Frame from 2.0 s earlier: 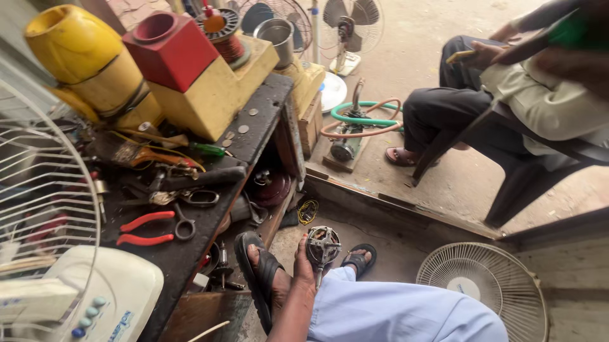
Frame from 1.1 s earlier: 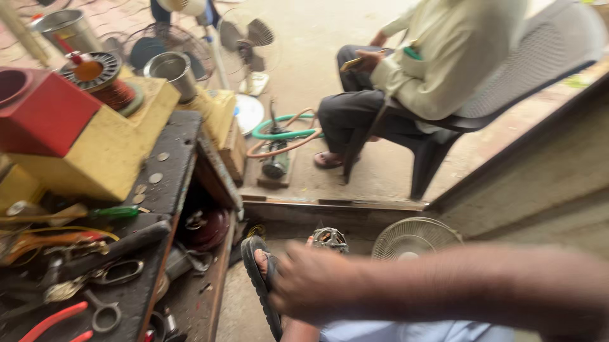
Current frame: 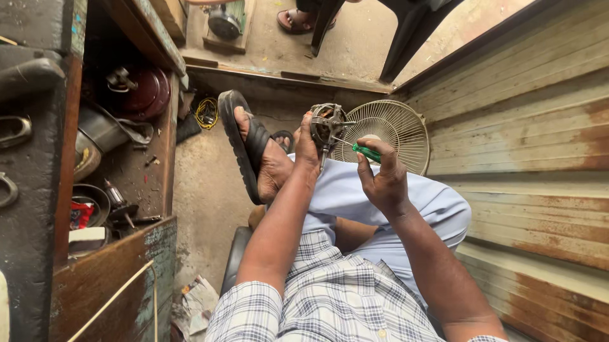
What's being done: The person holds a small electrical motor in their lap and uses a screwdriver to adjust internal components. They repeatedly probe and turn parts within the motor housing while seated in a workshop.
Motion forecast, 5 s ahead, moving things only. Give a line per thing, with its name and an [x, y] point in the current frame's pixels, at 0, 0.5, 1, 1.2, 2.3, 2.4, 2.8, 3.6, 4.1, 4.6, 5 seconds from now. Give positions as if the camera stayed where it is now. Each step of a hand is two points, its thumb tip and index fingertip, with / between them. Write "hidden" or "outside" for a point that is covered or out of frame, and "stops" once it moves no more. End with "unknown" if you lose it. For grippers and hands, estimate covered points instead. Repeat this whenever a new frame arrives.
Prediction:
green-handled screwdriver: [360, 149] [362, 149] [361, 152] [361, 151] [361, 147] [361, 147] [361, 148] [349, 150] stops
right hand: [358, 156]/[368, 143] [360, 157]/[366, 143] [361, 158]/[366, 147] [361, 159]/[365, 146] [357, 150]/[362, 144] [356, 149]/[361, 145] [355, 151]/[363, 146] [365, 162]/[365, 158] stops

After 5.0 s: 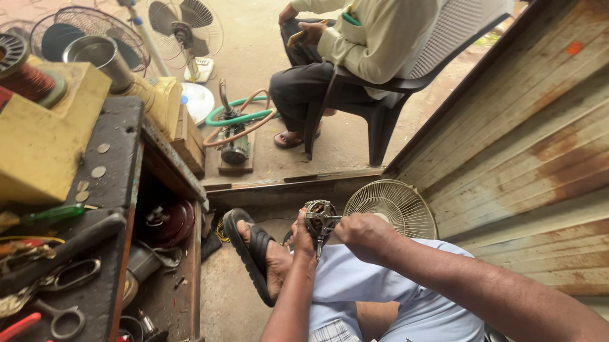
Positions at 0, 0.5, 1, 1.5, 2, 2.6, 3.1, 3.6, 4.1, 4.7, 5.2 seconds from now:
green-handled screwdriver: [335, 225] [337, 229] [338, 232] [341, 234] [340, 231] [348, 221] [342, 222] [340, 223] [341, 215] [345, 217] [334, 218]
right hand: [347, 235]/[350, 232] [349, 231]/[346, 225] [355, 237]/[347, 229] [357, 240]/[351, 234] [336, 237]/[338, 220] [346, 228]/[348, 215] [341, 229]/[343, 216] [340, 230]/[340, 216] [338, 220]/[341, 212] [338, 222]/[342, 215] [339, 228]/[339, 221]

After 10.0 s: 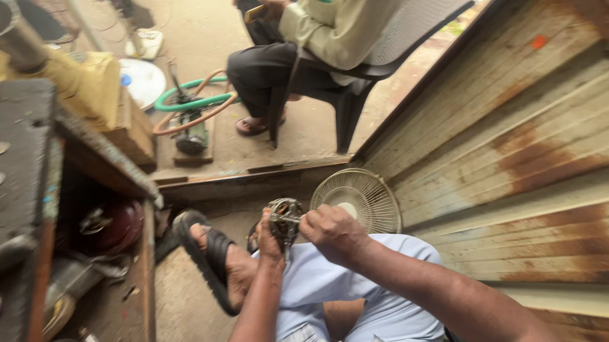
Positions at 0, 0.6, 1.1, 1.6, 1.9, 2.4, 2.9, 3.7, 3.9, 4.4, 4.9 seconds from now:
left hand: [265, 211]/[279, 209] [261, 213]/[275, 212] [257, 213]/[270, 212] [258, 214]/[272, 211] [259, 214]/[273, 212] [262, 214]/[274, 212] [262, 209]/[266, 209] stops
right hand: [314, 231]/[308, 222] [313, 230]/[305, 220] [311, 229]/[303, 220] [307, 234]/[306, 229] [308, 233]/[308, 229] [309, 235]/[311, 232] [310, 226]/[309, 223] [304, 221]/[315, 221] [304, 226]/[307, 214] [316, 222]/[304, 212] [313, 223]/[317, 222]

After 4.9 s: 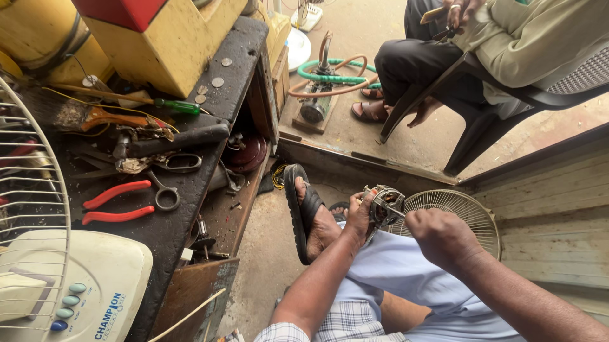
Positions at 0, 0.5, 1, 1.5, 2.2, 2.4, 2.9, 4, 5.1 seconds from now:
green-handled screwdriver: [404, 217] [412, 227] [403, 216] [405, 214] [408, 211] [411, 212] [410, 213] [416, 206] [419, 213]
left hand: [372, 188]/[368, 189] [370, 194]/[367, 192] [372, 184]/[362, 182] [371, 185]/[366, 188] [372, 190]/[370, 187] [369, 192]/[369, 192] [369, 193]/[372, 194] [365, 188]/[385, 187] [367, 193]/[384, 194]
right hand: [416, 223]/[421, 223] [411, 235]/[417, 223] [416, 227]/[411, 216] [421, 224]/[410, 210] [420, 229]/[425, 228] [419, 228]/[425, 223] [421, 232]/[428, 226] [402, 214]/[417, 193] [413, 217]/[426, 205]

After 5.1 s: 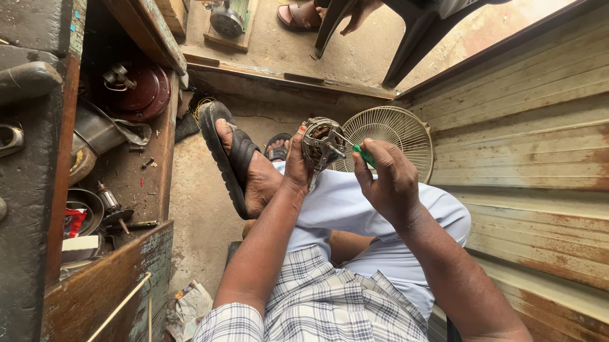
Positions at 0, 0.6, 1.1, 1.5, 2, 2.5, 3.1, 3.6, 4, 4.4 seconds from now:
green-handled screwdriver: [361, 151] [356, 154] [363, 146] [365, 142] [363, 141] [367, 146] [365, 147] [367, 143] [369, 141] [369, 137]
left hand: [301, 128]/[320, 125] [301, 127]/[322, 128] [302, 129]/[311, 128] [302, 129]/[314, 127] [303, 126]/[316, 128] [308, 128]/[310, 126] [307, 127]/[309, 127] [305, 128]/[312, 128] [306, 127]/[310, 127] [300, 116]/[305, 115]
right hand: [354, 156]/[368, 142] [351, 158]/[359, 145] [354, 154]/[370, 131] [359, 148]/[375, 122] [361, 146]/[369, 123] [359, 152]/[376, 138] [361, 155]/[372, 149] [370, 150]/[380, 133] [359, 149]/[381, 123] [372, 138]/[379, 126]

